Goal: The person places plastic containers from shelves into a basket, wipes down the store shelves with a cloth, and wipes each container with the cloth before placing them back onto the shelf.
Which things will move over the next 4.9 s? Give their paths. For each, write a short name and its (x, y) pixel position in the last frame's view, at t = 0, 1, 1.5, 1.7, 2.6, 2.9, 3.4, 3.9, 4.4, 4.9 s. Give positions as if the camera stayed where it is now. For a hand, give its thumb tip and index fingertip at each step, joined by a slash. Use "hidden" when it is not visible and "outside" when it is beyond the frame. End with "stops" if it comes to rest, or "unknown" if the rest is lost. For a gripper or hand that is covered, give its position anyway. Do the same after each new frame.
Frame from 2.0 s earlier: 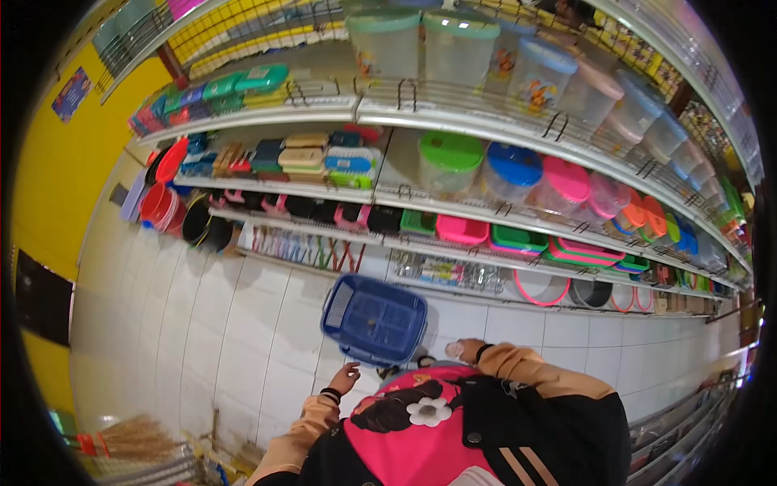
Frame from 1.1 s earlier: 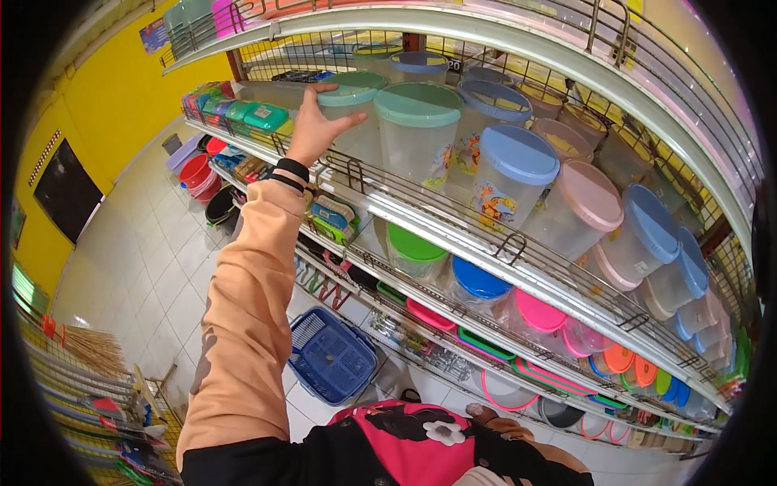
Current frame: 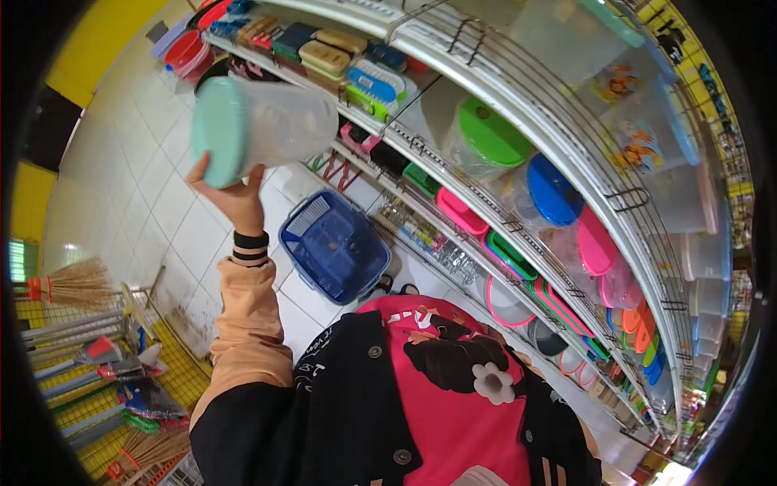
blue plastic basket: (335, 247) (335, 247) (335, 247) (335, 247) (336, 251) (339, 253) (335, 254) (356, 238) (401, 236) (403, 234)
red and white checkered cloth: hidden (449, 352) (437, 339) (436, 336) (448, 337) (438, 339) (447, 311) (528, 295) (551, 280) (431, 308)
tall clear container with mint lid: (261, 128) (325, 230) (334, 233) (331, 228) (332, 227) (332, 229) (329, 225) (327, 189) (384, 182) (394, 180)
left hand: (263, 162)/(205, 154) (331, 217)/(312, 221) (342, 233)/(328, 230) (339, 228)/(324, 224) (321, 278)/(308, 281) (319, 279)/(314, 279) (311, 289)/(307, 278) (340, 319)/(333, 296) (376, 307)/(377, 285) (370, 299)/(374, 284)
right hand: (471, 334)/(475, 332) (443, 353)/(449, 349) (432, 340)/(437, 339) (433, 338)/(438, 333) (448, 332)/(455, 314) (433, 332)/(441, 326) (452, 305)/(455, 288) (538, 255)/(542, 232) (571, 173)/(583, 172) (458, 260)/(467, 260)

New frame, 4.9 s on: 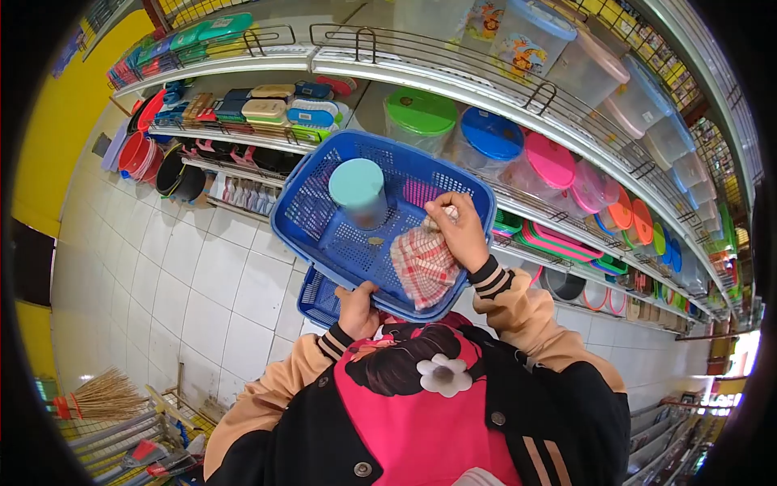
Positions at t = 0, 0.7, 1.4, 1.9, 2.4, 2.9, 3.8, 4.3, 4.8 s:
blue plastic basket: (382, 226) (392, 223) (395, 214) stops
red and white checkered cloth: (425, 261) (477, 213) (470, 214) (483, 205) (483, 203) (485, 197) (484, 204) (484, 203) (494, 191)
tall clear container with mint lid: (359, 192) (372, 188) (371, 187) (371, 186) (369, 188) (366, 172) stops
tall clear container with mint lid: (431, 18) (431, 18) (431, 18) outside (448, 15) (348, 211) (341, 224) stops
tall clear container with light blue lid: (532, 43) (532, 43) (532, 43) (532, 43) (532, 43) (532, 43) (529, 39) (542, 32) (409, 203)
left hand: (374, 286)/(373, 273) (392, 281)/(383, 268) (407, 274)/(398, 265) (413, 267)/(406, 261) (406, 265)/(399, 256) (409, 264)/(392, 252) (400, 266)/(403, 266) (403, 267)/(401, 259) (403, 266)/(400, 256)
right hand: (428, 209)/(437, 208) (511, 211)/(516, 195) (485, 187)/(494, 149) outside outside (377, 233)/(374, 208) (516, 7)/(549, 8) (552, 4)/outside (407, 216)/(402, 169)

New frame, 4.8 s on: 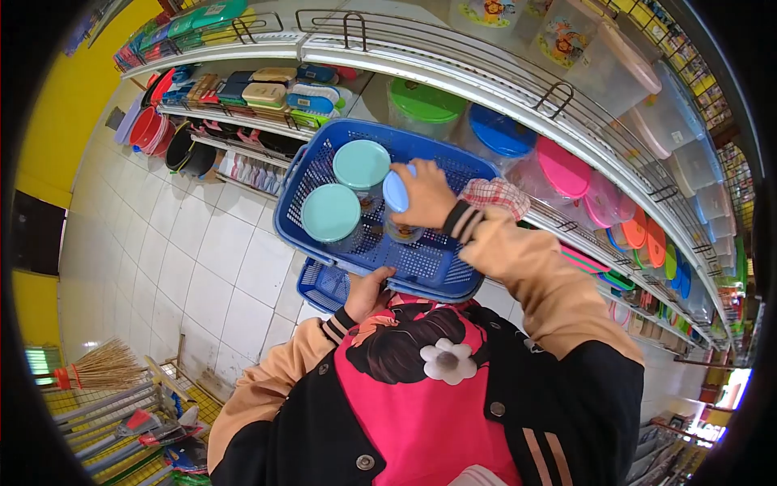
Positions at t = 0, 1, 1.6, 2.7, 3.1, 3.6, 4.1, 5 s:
red and white checkered cloth: (495, 197) (481, 210) (495, 199) (482, 209) (482, 209) (486, 208) (478, 208) (465, 224)
tall clear container with pale pink lid: (611, 75) (611, 65) (394, 217) (385, 238) (385, 238) (382, 237) stops
tall clear container with pale pink lid: (563, 36) (563, 36) (563, 36) (578, 35) (551, 104) (428, 256) (434, 252) (433, 248)
tall clear container with light blue lid: (488, 15) (488, 15) (488, 15) (488, 15) (488, 15) (488, 15) (487, 1) (447, 165)
right hand: (398, 216)/(396, 166) (610, 63)/(627, 36) (402, 240)/(383, 175) (566, 12)/(600, 8) (575, 155)/(626, 77) (446, 287)/(421, 226) outside (446, 205)/(475, 155)

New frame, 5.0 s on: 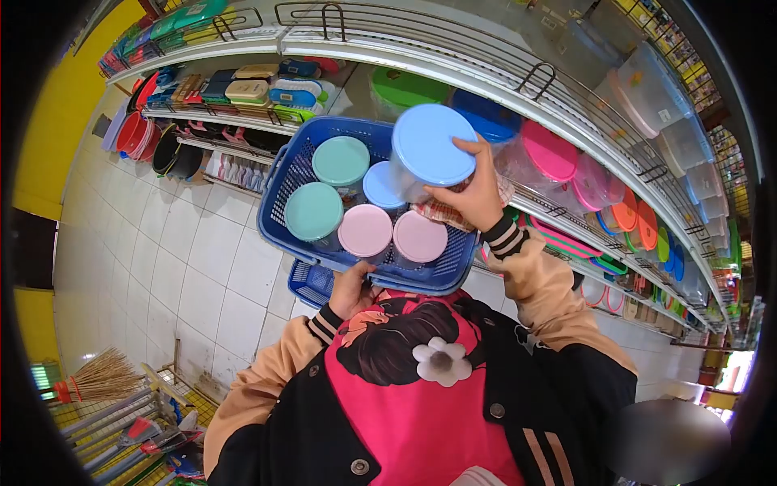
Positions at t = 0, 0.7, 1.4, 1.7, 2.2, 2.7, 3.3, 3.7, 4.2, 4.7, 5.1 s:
blue plastic basket: (371, 207) (374, 220) (404, 209) (412, 207) (409, 212) (401, 209) stops
red and white checkered cloth: (452, 211) (500, 205) (489, 228) (489, 243) (489, 268) stops
tall clear container with mint lid: (341, 164) (335, 171) (368, 162) (371, 165) (374, 165) (366, 163) stops
tall clear container with mint lid: (314, 214) (315, 226) (341, 214) (345, 215) (346, 214) (337, 213) stops
tall clear container with light blue lid: (384, 186) (381, 196) (411, 190) (415, 190) (414, 192) (407, 193) stops
tall clear container with pale pink lid: (364, 231) (369, 246) (391, 237) (397, 235) (393, 237) (385, 238) (387, 236) (390, 236) (392, 236) (391, 235) (384, 233)
tall clear container with pale pink lid: (420, 237) (420, 267) (439, 254) (444, 250) (436, 254) (432, 255) (436, 252) (439, 252) (441, 251) (440, 250) hidden
tall clear container with light blue lid: (430, 152) (433, 192) (452, 201) (459, 200) (453, 206) (451, 207) (454, 203) (456, 202) (457, 201) stops
short clear container with light blue lid: (651, 89) (651, 89) (651, 89) (651, 89) (651, 92) (651, 95) (645, 78) (637, 69) (639, 70) (584, 135) (439, 243)
left hand: (370, 266)/(373, 263) (368, 288)/(373, 286) (391, 277)/(392, 267) (399, 271)/(402, 270) (392, 276)/(394, 274) (384, 277)/(387, 272) (388, 275)/(391, 273) (395, 277)/(402, 276) (390, 260)/(398, 273) (398, 276)/(393, 266) (391, 272)/(398, 273)
right hand: (430, 191)/(458, 140) (433, 219)/(454, 180) (556, 202)/(568, 160) (670, 150)/(695, 146) (545, 240)/(547, 231) (616, 102)/(696, 140) (619, 87)/(691, 109) (617, 90)/(689, 102) (622, 83)/(687, 98) (551, 209)/(639, 159) (462, 280)/(472, 226)

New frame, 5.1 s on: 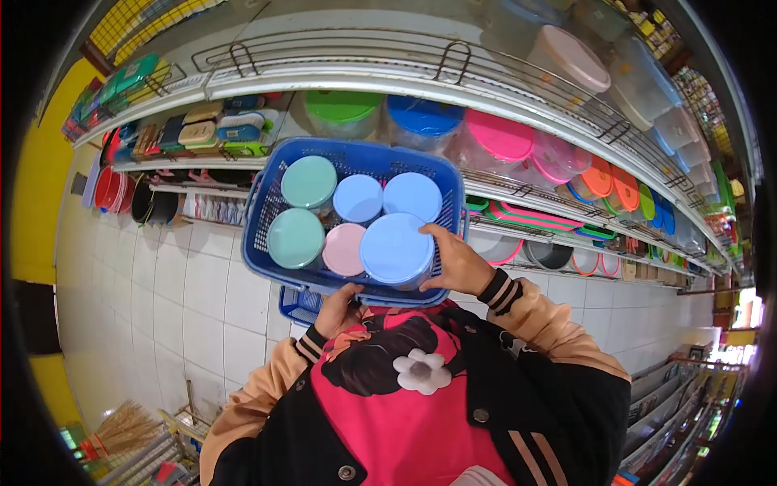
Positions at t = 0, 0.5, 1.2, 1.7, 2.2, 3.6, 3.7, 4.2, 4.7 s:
tall clear container with light blue lid: (412, 197) (413, 196) (410, 196) (397, 211) hidden hidden hidden (402, 212) (405, 213)
short clear container with light blue lid: (397, 250) (416, 249) (416, 249) (415, 251) (416, 251) (424, 240) (430, 237) (422, 251) (421, 252)
short clear container with pale pink lid: (566, 68) (565, 62) (472, 97) (411, 181) (413, 182) (408, 183) (411, 181) stops
short clear container with light blue lid: (516, 22) (516, 22) (516, 22) (516, 22) (525, 18) (339, 241) (342, 245) stops
short clear container with beige lid: (623, 108) (623, 108) (623, 108) (623, 108) (623, 108) (623, 108) (623, 108) (623, 108) (612, 92)
left hand: (357, 286)/(365, 285) (358, 287)/(359, 284) (365, 288)/(363, 281) (361, 290)/(363, 283) (363, 288)/(370, 289) (354, 292)/(356, 283) (350, 294)/(349, 290) (355, 296)/(364, 295) (355, 297)/(358, 298)
right hand: (424, 284)/(424, 229) (547, 56)/(585, 58) (493, 154)/(530, 84) (414, 214)/(425, 182) (538, 17)/(562, 5) (365, 273)/(374, 250) (373, 276)/(377, 254) (626, 86)/(695, 109) (609, 78)/(687, 109)

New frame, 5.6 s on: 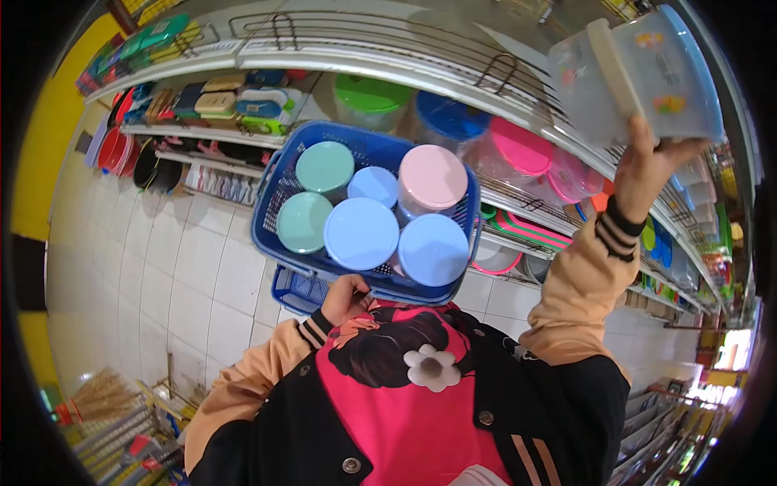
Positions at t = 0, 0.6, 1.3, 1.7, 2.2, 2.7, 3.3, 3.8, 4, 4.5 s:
tall clear container with mint lid: (325, 170) (320, 170) (316, 173) (316, 173) (316, 173) (319, 174) (322, 167) (324, 162) (307, 168) (302, 167)
tall clear container with mint lid: (303, 224) (305, 223) (309, 220) (309, 220) (309, 220) (310, 220) (307, 225) (302, 240) (287, 249) (283, 245)
tall clear container with light blue lid: hidden hidden (411, 203) (411, 203) (411, 203) (409, 204) (412, 208) (417, 205) (404, 222) hidden
short clear container with light blue lid: (432, 250) (430, 251) (426, 249) (426, 249) (426, 249) (429, 249) (432, 251) (434, 245) (414, 263) (406, 260)
short clear container with pale pink lid: (431, 180) (449, 171) (436, 163) (436, 163) (436, 163) (435, 174) (438, 177) (447, 171) (429, 189) (420, 189)
short clear container with light blue lid: (361, 233) (362, 233) (359, 230) (359, 230) (359, 230) (360, 228) (363, 233) (361, 233) (340, 246) (333, 242)
short clear container with light blue lid: (665, 75) (361, 113) (298, 96) hidden hidden hidden (300, 151) (309, 180) (298, 189) (295, 189)
short clear container with beige lid: (592, 85) (367, 160) (338, 149) (364, 164) (354, 160) (369, 166) (371, 168) (376, 168) (355, 178) (349, 178)
left hand: (363, 285)/(361, 284) (365, 278)/(368, 270) (286, 126)/(283, 117) (317, 92)/(300, 71) (330, 87)/(324, 62) (331, 86)/(326, 60) (295, 187)/(295, 152) (287, 193)/(279, 166) (263, 178)/(266, 173) (275, 193)/(271, 180)
right hand: (629, 106)/(701, 118) (366, 180)/(427, 97) (372, 163)/(367, 111) (376, 149)/(371, 112) (474, 174)/(476, 156) (469, 206)/(478, 188) (467, 217)/(484, 191) (465, 216)/(484, 192) (494, 205)/(509, 190) (669, 153)/(710, 175)

